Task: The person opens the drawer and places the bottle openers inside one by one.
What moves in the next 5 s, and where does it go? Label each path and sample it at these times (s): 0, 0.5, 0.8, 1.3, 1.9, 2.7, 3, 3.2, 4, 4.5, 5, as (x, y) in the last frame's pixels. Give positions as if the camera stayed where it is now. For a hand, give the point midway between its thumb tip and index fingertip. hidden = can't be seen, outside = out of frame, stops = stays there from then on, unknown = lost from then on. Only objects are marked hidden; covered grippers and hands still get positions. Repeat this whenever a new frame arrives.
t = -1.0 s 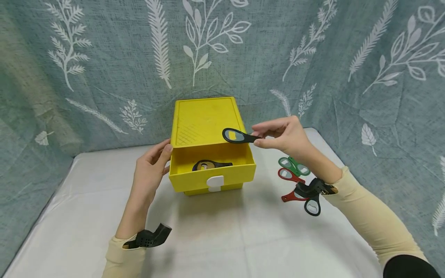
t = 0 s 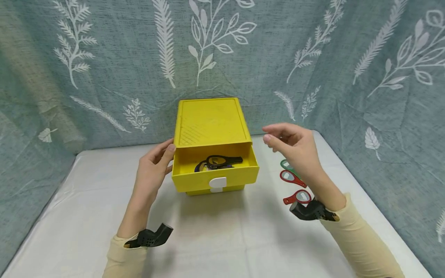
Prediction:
yellow top drawer with white handle: (216, 173) (216, 173) (216, 173) (216, 173) (214, 174) (215, 174) (214, 174) (214, 173) (214, 173) (213, 171) (213, 163)
right hand: (253, 136) (228, 171) (222, 174) (217, 180) (215, 181) (215, 181) (215, 180) (215, 180) (214, 180) (213, 177) (214, 164)

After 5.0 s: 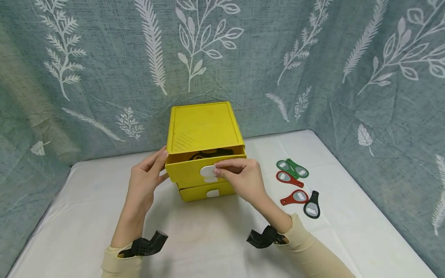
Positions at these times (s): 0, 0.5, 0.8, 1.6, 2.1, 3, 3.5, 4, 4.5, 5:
right hand: (207, 169) (206, 162) (206, 159) (216, 173) (215, 179) (209, 177) (205, 177) stops

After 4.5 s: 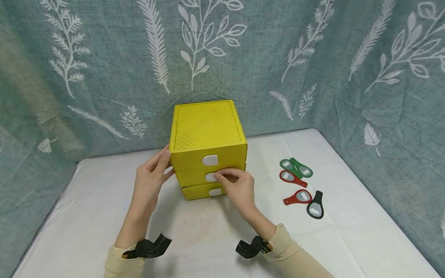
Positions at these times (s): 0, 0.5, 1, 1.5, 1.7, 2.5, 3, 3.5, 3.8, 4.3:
yellow middle drawer with white handle: (209, 178) (209, 178) (210, 183) (210, 188) (211, 192) stops
right hand: (207, 173) (207, 174) (208, 181) (209, 193) (210, 199) (214, 206) (256, 189) (300, 177) (308, 180) (309, 186)

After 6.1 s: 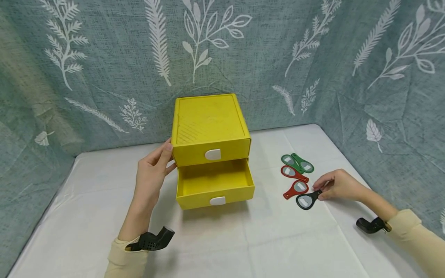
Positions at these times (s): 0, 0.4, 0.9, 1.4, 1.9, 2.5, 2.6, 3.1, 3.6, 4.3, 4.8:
black bottle opener: (308, 200) (305, 196) (298, 193) (288, 181) (278, 174) (250, 169) (243, 168) (208, 174) (204, 188) stops
right hand: (304, 192) (303, 194) (298, 192) (289, 182) (281, 177) (255, 171) (249, 171) (221, 170) (239, 167) (286, 177) (292, 181)

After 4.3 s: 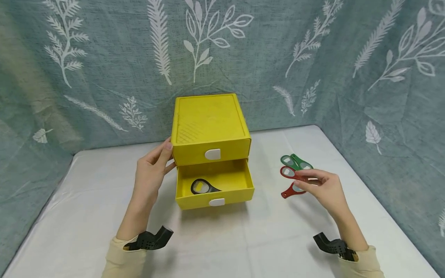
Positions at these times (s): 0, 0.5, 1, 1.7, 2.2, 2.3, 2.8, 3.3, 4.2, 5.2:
red bottle opener: (293, 190) (293, 190) (292, 191) (290, 193) (291, 193) (290, 194) (290, 193) (290, 187) (280, 178) (231, 172)
right hand: (285, 177) (292, 181) (288, 187) (286, 189) (284, 192) (283, 192) (282, 192) (282, 186) (274, 178) (226, 173)

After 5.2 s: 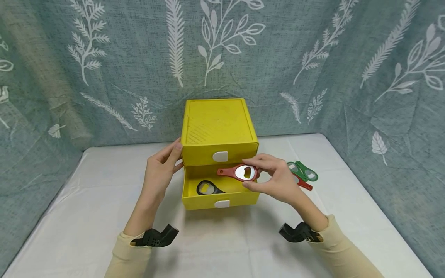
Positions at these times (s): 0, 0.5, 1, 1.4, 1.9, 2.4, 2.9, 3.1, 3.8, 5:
red bottle opener: (302, 183) (302, 183) (302, 183) (302, 183) (302, 183) (298, 180) (298, 180) (298, 181) (297, 187) (288, 173)
right hand: (234, 173) (227, 174) (235, 170) (272, 171) (291, 177) (295, 183) (296, 184) (295, 185) (295, 186) (288, 174)

